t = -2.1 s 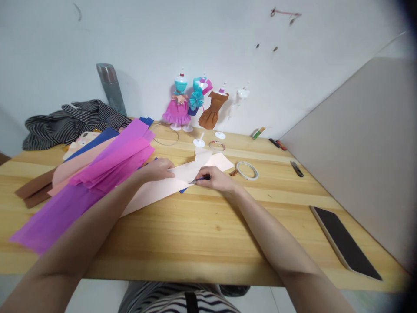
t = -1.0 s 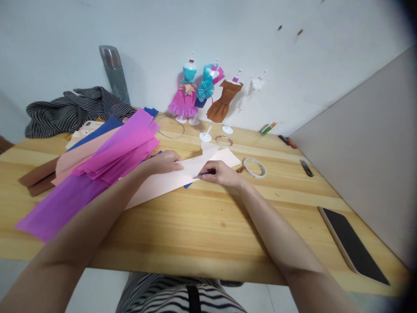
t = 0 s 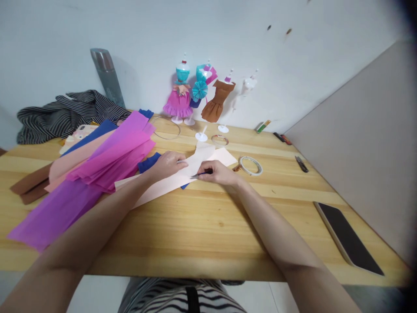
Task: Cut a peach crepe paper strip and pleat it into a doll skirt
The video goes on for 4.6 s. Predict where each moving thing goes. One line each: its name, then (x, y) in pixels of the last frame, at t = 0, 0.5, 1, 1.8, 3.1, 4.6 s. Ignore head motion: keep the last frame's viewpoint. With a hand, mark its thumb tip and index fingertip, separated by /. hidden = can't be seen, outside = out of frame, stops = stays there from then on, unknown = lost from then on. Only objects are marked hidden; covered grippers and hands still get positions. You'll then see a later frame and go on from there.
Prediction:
left hand: (185, 164)/(179, 169) (187, 163)/(180, 169) (187, 163)/(178, 169) (187, 163)/(177, 168) (175, 171)/(174, 174) (173, 174)/(173, 173)
right hand: (198, 179)/(199, 178) (196, 178)/(195, 179) (195, 179)/(194, 179) stops

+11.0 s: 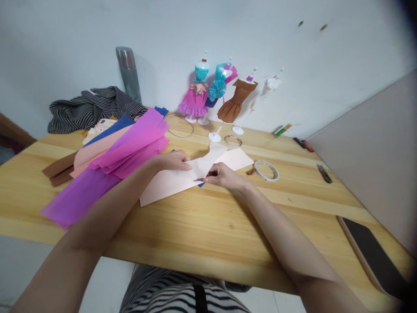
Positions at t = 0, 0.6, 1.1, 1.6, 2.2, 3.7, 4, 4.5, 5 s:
small black thread snips: (206, 177) (206, 177) (205, 177) (202, 177) (200, 177) (198, 179) stops
left hand: (189, 170)/(185, 172) (189, 170)/(185, 172) (190, 169)/(185, 171) (190, 170)/(185, 171) (190, 171)/(184, 170) (176, 177)/(175, 175) stops
right hand: (201, 181)/(204, 183) (201, 182)/(205, 183) (200, 182)/(202, 183) (197, 183)/(201, 183) (196, 182)/(201, 183) (192, 184)/(194, 182) (190, 184)/(192, 181) (190, 185)/(192, 181) (190, 185)/(189, 179)

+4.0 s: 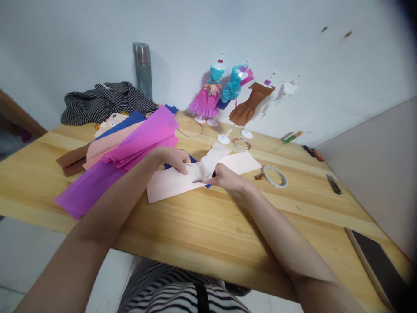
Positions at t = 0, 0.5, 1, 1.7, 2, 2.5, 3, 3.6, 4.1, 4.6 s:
left hand: (184, 175)/(184, 173) (185, 175)/(185, 174) (185, 175)/(184, 173) (185, 176)/(185, 173) (185, 176)/(185, 173) (186, 176)/(185, 173) (185, 176)/(185, 173) (185, 177)/(186, 173) (170, 174)/(169, 174) (173, 169)/(167, 171)
right hand: (200, 183)/(201, 181) (200, 185)/(201, 181) (199, 185)/(198, 178) (200, 183)/(196, 174) (197, 185)/(193, 175) (196, 184)/(193, 172) stops

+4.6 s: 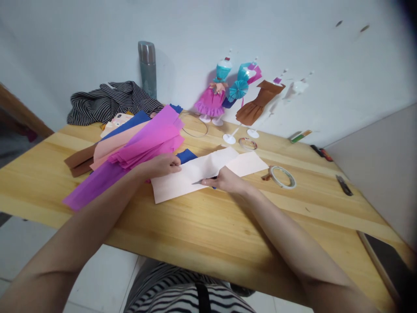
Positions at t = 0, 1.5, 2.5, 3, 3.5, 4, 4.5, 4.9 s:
small black thread snips: (204, 181) (202, 180) (202, 180) (203, 181) (198, 182) (197, 182) (197, 182) (193, 183)
right hand: (200, 183)/(197, 172) (199, 183)/(195, 173) (200, 183)/(196, 173) (199, 184)/(196, 173) (195, 185)/(192, 175) (194, 184)/(192, 174) (194, 184)/(191, 174) (189, 186)/(186, 178)

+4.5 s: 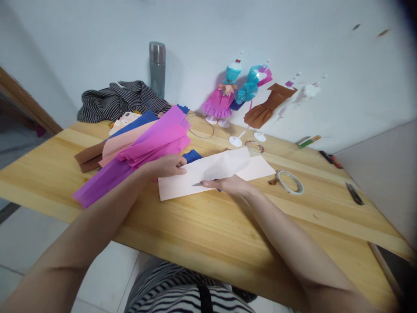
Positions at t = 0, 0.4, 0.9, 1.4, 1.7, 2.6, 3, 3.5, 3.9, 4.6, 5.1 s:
pale peach crepe paper sheet: (212, 171) (211, 171) (210, 171) (210, 170) (209, 171) (210, 170) (210, 170) (222, 171) (230, 175) stops
small black thread snips: (204, 183) (199, 184) (198, 183) (201, 182) (199, 183) (199, 183) (200, 183) (214, 183) (224, 186) (223, 186) (219, 187)
left hand: (183, 171)/(178, 169) (183, 172)/(178, 169) (183, 172)/(177, 169) (182, 172)/(177, 169) (183, 171)/(177, 170) (183, 171)/(178, 168) (184, 171)/(178, 169) (194, 171)/(188, 172) (201, 177)/(195, 177) (202, 181)/(192, 179) (203, 180)/(191, 177)
right hand: (201, 185)/(197, 174) (196, 186)/(192, 178) (194, 185)/(192, 178) (196, 186)/(194, 176) (194, 187)/(194, 181) (194, 186)/(191, 174) (194, 186)/(191, 176) (210, 186)/(207, 176) (220, 189)/(217, 177) (219, 192)/(216, 186) (215, 192)/(214, 190)

